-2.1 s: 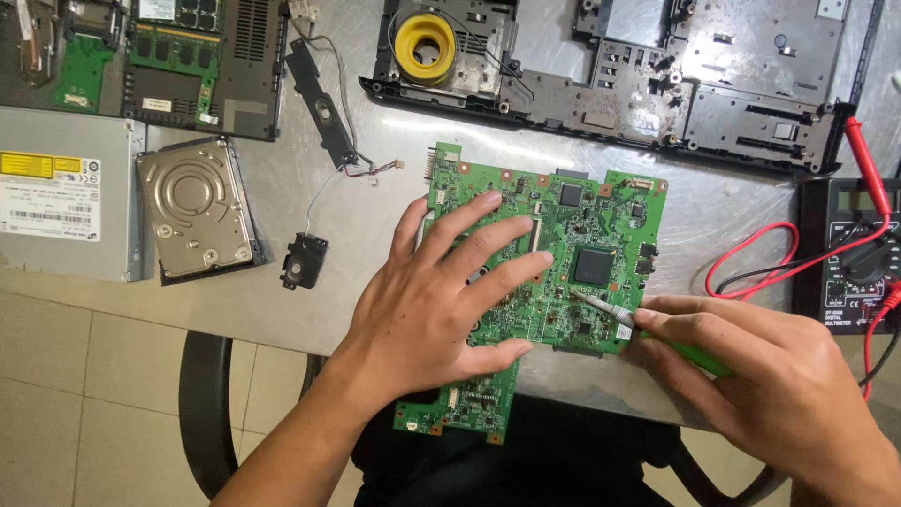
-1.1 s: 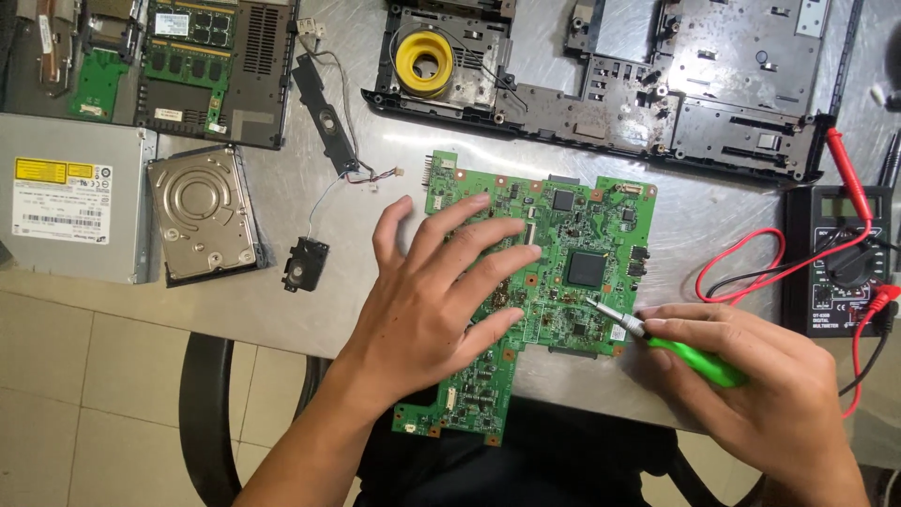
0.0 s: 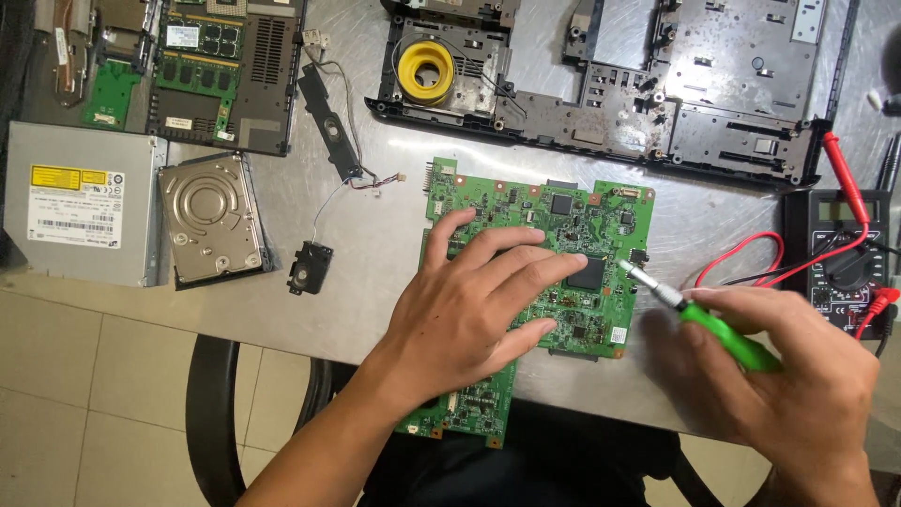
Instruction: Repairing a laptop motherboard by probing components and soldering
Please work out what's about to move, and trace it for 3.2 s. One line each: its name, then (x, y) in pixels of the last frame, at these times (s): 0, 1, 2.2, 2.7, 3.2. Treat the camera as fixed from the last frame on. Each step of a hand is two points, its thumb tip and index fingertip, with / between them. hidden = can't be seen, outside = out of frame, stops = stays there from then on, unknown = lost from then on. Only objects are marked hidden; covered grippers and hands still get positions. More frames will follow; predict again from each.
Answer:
green-handled screwdriver: (700, 315) (678, 304) stops
left hand: (548, 325)/(577, 260) (569, 297)/(638, 277) (553, 315)/(616, 261) (530, 302)/(597, 245) (550, 281)/(631, 254)
right hand: (697, 323)/(704, 302) (678, 310)/(700, 313) outside unknown

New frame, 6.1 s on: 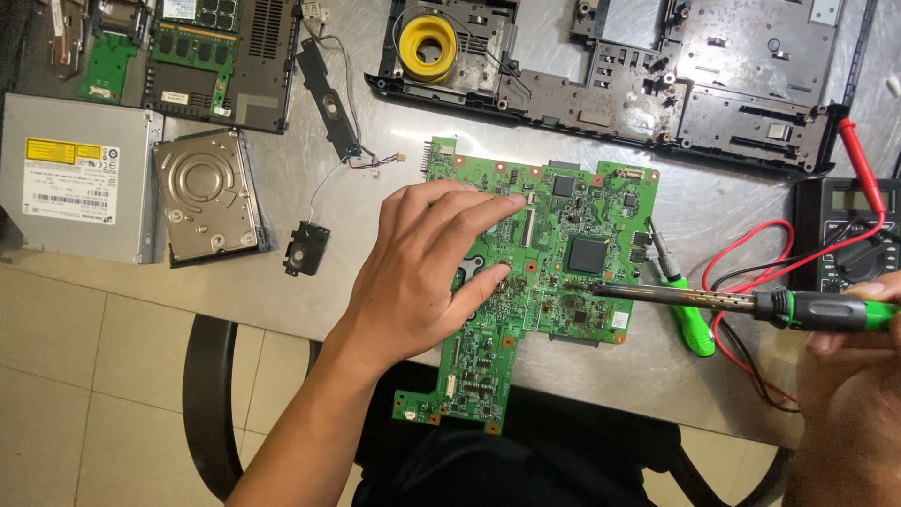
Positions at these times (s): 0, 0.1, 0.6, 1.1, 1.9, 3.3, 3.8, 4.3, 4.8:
right hand: (866, 304)/(856, 299) outside/(865, 296) (869, 298)/(857, 296) (900, 299)/(858, 298) outside/(869, 294) outside/(870, 289) (893, 300)/(869, 289) outside/(866, 287) (894, 299)/(865, 292)

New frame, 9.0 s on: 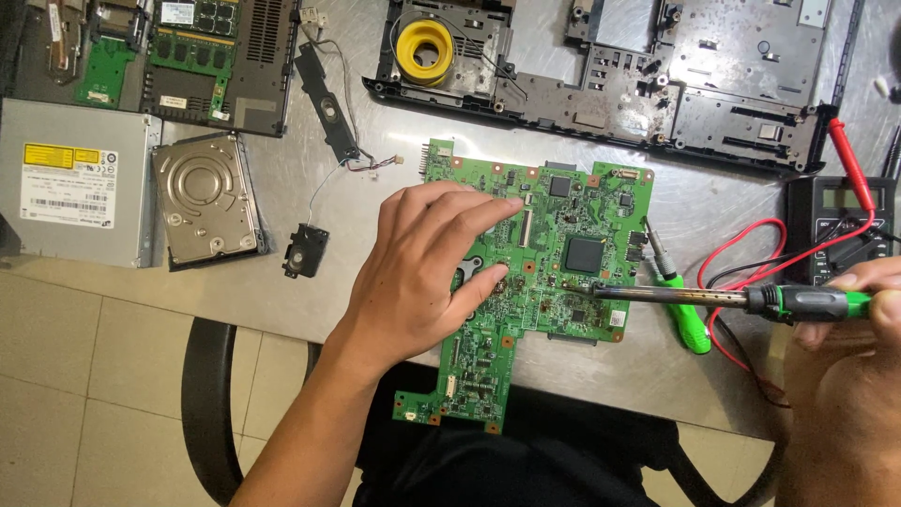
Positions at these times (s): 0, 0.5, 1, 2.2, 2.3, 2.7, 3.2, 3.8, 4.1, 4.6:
right hand: (889, 294)/(854, 292) (884, 299)/(853, 295) (882, 298)/(870, 296) (891, 295)/(859, 293) (897, 293)/(858, 293) (886, 294)/(859, 298) (883, 295)/(856, 296) (882, 296)/(873, 292) (895, 300)/(859, 294) (888, 297)/(876, 293)

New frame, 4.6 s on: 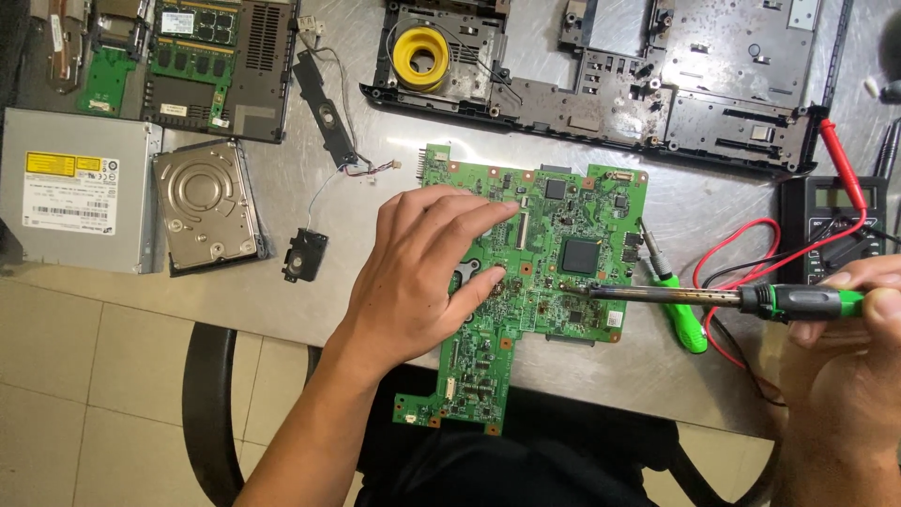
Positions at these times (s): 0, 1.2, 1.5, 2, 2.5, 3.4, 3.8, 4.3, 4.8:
green laptop motherboard: (518, 275) (518, 275) (518, 275) (518, 275) (518, 275) (518, 275) (518, 275) (518, 275) (501, 292)
green and black soldering iron: (746, 299) (746, 296) (746, 295) (740, 290) (745, 290) (788, 292) (831, 300) (891, 321) outside
left hand: (501, 273)/(510, 206) (503, 272)/(508, 208) (502, 273)/(509, 209) (502, 272)/(509, 208) (502, 274)/(510, 208) (502, 273)/(508, 205) (503, 277)/(514, 216) (557, 256)/(607, 168) (558, 309)/(621, 157)
right hand: (881, 296)/(869, 291) (884, 296)/(882, 290) (882, 294)/(867, 297) (871, 290)/(874, 280) (879, 282)/(856, 282) outside/(892, 282) outside outside outside

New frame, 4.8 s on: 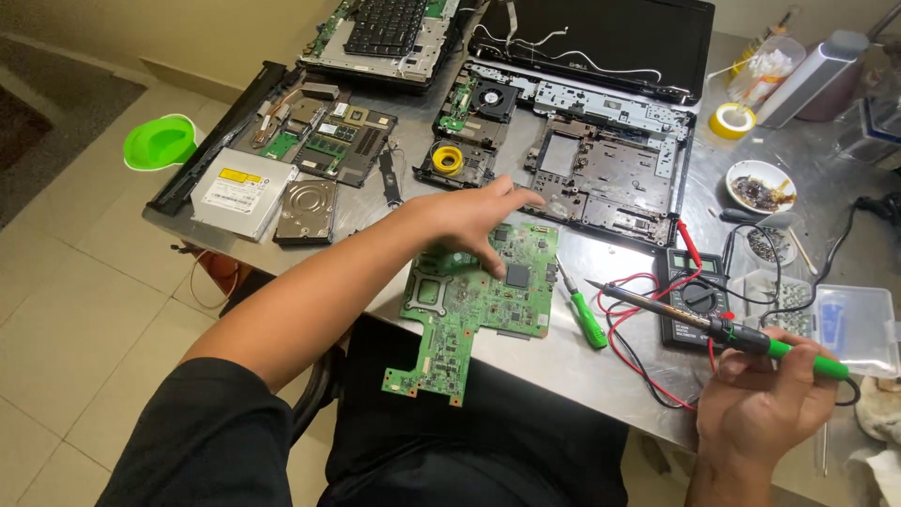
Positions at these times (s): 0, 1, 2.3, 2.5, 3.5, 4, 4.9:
green laptop motherboard: (470, 293) (465, 328) (445, 344) (449, 338) (474, 317) stops
green and black soldering iron: (718, 328) (690, 338) (583, 368) (567, 363) (551, 343) stops
left hand: (499, 282)/(541, 204) (413, 284)/(409, 244) (382, 387)/(372, 355) (395, 380)/(381, 367) (407, 356)/(406, 338) (405, 356)/(403, 351) (408, 354)/(407, 343)
right hand: (807, 346)/(787, 343) (764, 357)/(752, 350) (647, 387)/(648, 376) (623, 390)/(628, 374) (603, 370)/(609, 364) (608, 375)/(616, 372) (606, 375)/(615, 370)

